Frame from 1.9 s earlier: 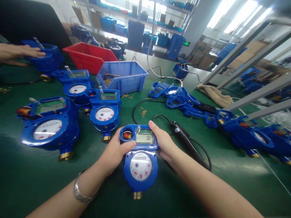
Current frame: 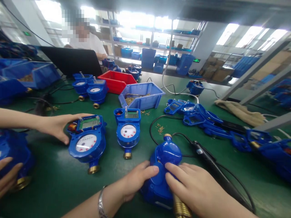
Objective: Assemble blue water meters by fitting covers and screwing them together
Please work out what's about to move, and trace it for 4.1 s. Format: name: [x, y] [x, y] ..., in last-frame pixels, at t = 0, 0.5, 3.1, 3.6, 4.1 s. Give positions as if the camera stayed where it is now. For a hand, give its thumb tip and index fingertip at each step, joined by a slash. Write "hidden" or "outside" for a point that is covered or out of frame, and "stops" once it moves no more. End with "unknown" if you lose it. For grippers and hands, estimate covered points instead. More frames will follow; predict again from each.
blue water meter: [165, 173] [165, 170] [160, 161] [157, 164] [158, 162]
small bunch of brass screws: hidden hidden [177, 146] [179, 155] [179, 149]
left hand: [160, 167]/[162, 167] [158, 166]/[162, 163] [153, 158]/[159, 161] [151, 161]/[156, 161] [153, 163]/[154, 162]
right hand: [174, 178]/[167, 179] [172, 172]/[169, 172] [177, 145]/[177, 146] [170, 161]/[173, 159] [177, 155]/[176, 146]

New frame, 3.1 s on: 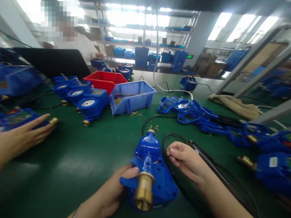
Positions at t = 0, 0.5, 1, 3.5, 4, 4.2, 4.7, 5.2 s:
blue water meter: [149, 170] [148, 172] [148, 171] [143, 164] [143, 165] [143, 166] [144, 165] [141, 163]
small bunch of brass screws: [168, 150] [171, 160] [171, 152] [179, 178] [182, 182] [182, 183] [160, 209] [144, 195]
left hand: [141, 166]/[148, 170] [140, 170]/[147, 169] [142, 173]/[143, 171] [141, 156]/[146, 155] [139, 168]/[142, 168] [138, 168]/[142, 167] [139, 164]/[146, 168] [138, 162]/[145, 168]
right hand: [168, 149]/[169, 150] [161, 169]/[165, 165] [169, 161]/[168, 150] [177, 187]/[172, 169] [179, 172]/[179, 168] [180, 171]/[183, 174] [159, 202]/[162, 207] [142, 193]/[139, 199]

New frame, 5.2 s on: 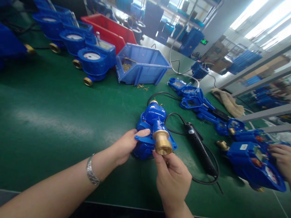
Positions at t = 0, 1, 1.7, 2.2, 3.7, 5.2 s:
blue water meter: [154, 130] [156, 132] [156, 134] [156, 136] [159, 140] [159, 141]
black electric screwdriver: [201, 150] hidden [201, 147] outside [225, 104] [244, 144]
small bunch of brass screws: [155, 153] [176, 113] hidden hidden hidden hidden
left hand: [152, 129]/[155, 135] [153, 129]/[153, 133] [152, 131]/[153, 136] [153, 134]/[152, 133] [156, 137]/[151, 132] [157, 140]/[150, 134]
right hand: [155, 152]/[149, 155] [180, 113]/[176, 114] [196, 143]/[199, 130] outside [195, 113]/[203, 104] [219, 142]/[227, 130]

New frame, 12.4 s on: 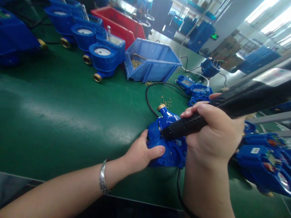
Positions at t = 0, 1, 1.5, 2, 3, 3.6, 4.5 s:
blue water meter: [167, 139] [170, 142] [170, 144] [180, 147] [171, 143] [180, 157] [184, 157]
black electric screwdriver: [227, 106] [211, 127] [209, 130] [221, 142] stops
left hand: [165, 147]/[157, 131] [165, 145]/[154, 132] [164, 151]/[149, 139] [169, 144]/[155, 122] [199, 164]/[195, 159] [185, 153]/[183, 143] [203, 158]/[192, 150]

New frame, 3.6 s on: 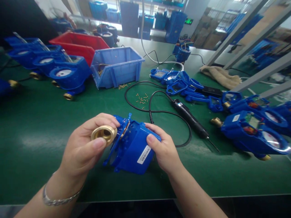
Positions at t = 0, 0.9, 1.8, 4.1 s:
blue water meter: [127, 144] [132, 143] [139, 147] [126, 131]
left hand: [108, 138]/[116, 129] [129, 138]/[130, 133] [160, 194]/[154, 134] [112, 133]/[118, 127]
right hand: [146, 135]/[142, 126] [148, 127]/[143, 122] [157, 135]/[152, 132] [133, 133]/[136, 110]

